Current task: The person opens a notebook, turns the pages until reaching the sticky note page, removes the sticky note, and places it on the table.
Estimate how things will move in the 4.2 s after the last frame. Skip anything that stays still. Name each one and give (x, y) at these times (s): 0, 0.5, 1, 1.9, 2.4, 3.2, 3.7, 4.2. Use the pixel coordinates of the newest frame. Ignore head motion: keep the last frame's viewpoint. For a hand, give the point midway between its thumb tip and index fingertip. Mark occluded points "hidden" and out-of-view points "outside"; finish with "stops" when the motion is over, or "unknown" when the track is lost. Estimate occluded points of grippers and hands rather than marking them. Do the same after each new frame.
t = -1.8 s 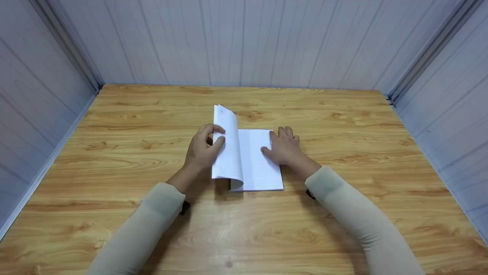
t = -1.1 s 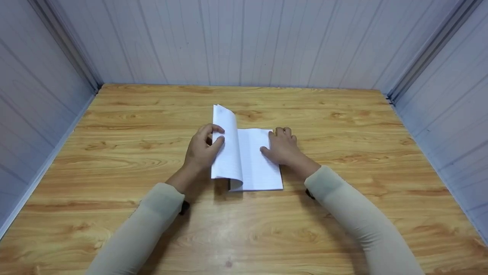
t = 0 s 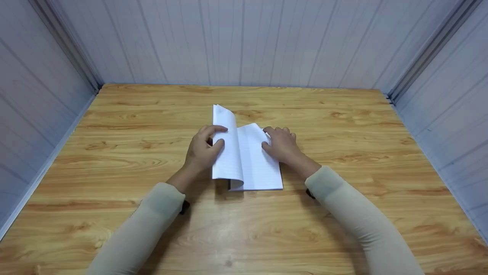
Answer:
right hand: (261, 135) (267, 129) (267, 127) (261, 129) (250, 136) (241, 151) (241, 146) (260, 135)

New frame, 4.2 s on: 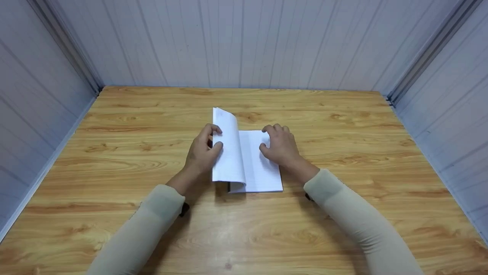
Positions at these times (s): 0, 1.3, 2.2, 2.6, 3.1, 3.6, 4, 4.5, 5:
right hand: (259, 137) (264, 140) (268, 133) (262, 132) (250, 138) (244, 147) (241, 152) (250, 141) (260, 138)

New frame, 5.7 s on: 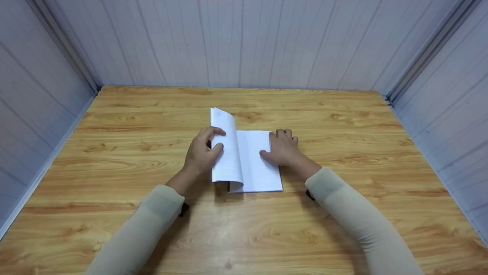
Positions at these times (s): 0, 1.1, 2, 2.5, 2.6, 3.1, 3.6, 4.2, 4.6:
right hand: (263, 140) (261, 141) (265, 131) (264, 131) (262, 132) (250, 133) (243, 144) (240, 149) (250, 138)

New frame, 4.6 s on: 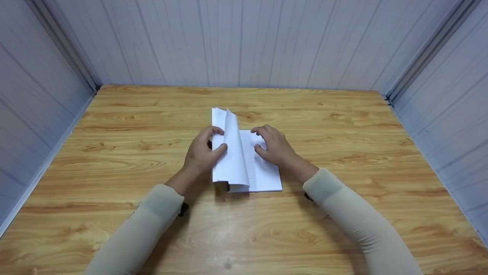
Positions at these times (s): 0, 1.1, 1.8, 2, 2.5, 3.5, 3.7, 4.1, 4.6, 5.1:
right hand: (250, 138) (261, 141) (261, 141) (261, 141) (261, 140) (265, 127) (263, 129) (259, 131) (258, 132) (245, 143)

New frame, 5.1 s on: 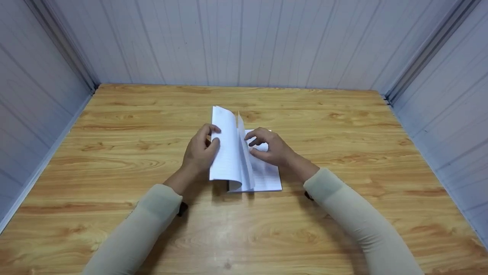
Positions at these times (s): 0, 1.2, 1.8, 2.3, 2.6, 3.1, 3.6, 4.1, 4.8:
right hand: (245, 143) (245, 142) (259, 139) stops

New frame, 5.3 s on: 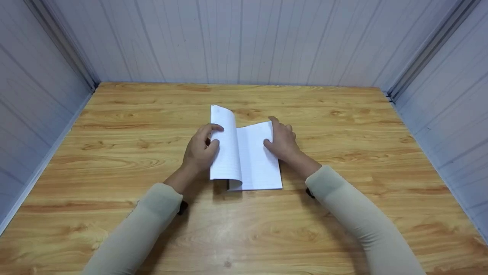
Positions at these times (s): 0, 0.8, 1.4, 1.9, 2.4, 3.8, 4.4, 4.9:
right hand: (264, 127) (255, 130) (242, 143) (239, 147) (251, 138) (263, 139) (262, 139) (263, 132)

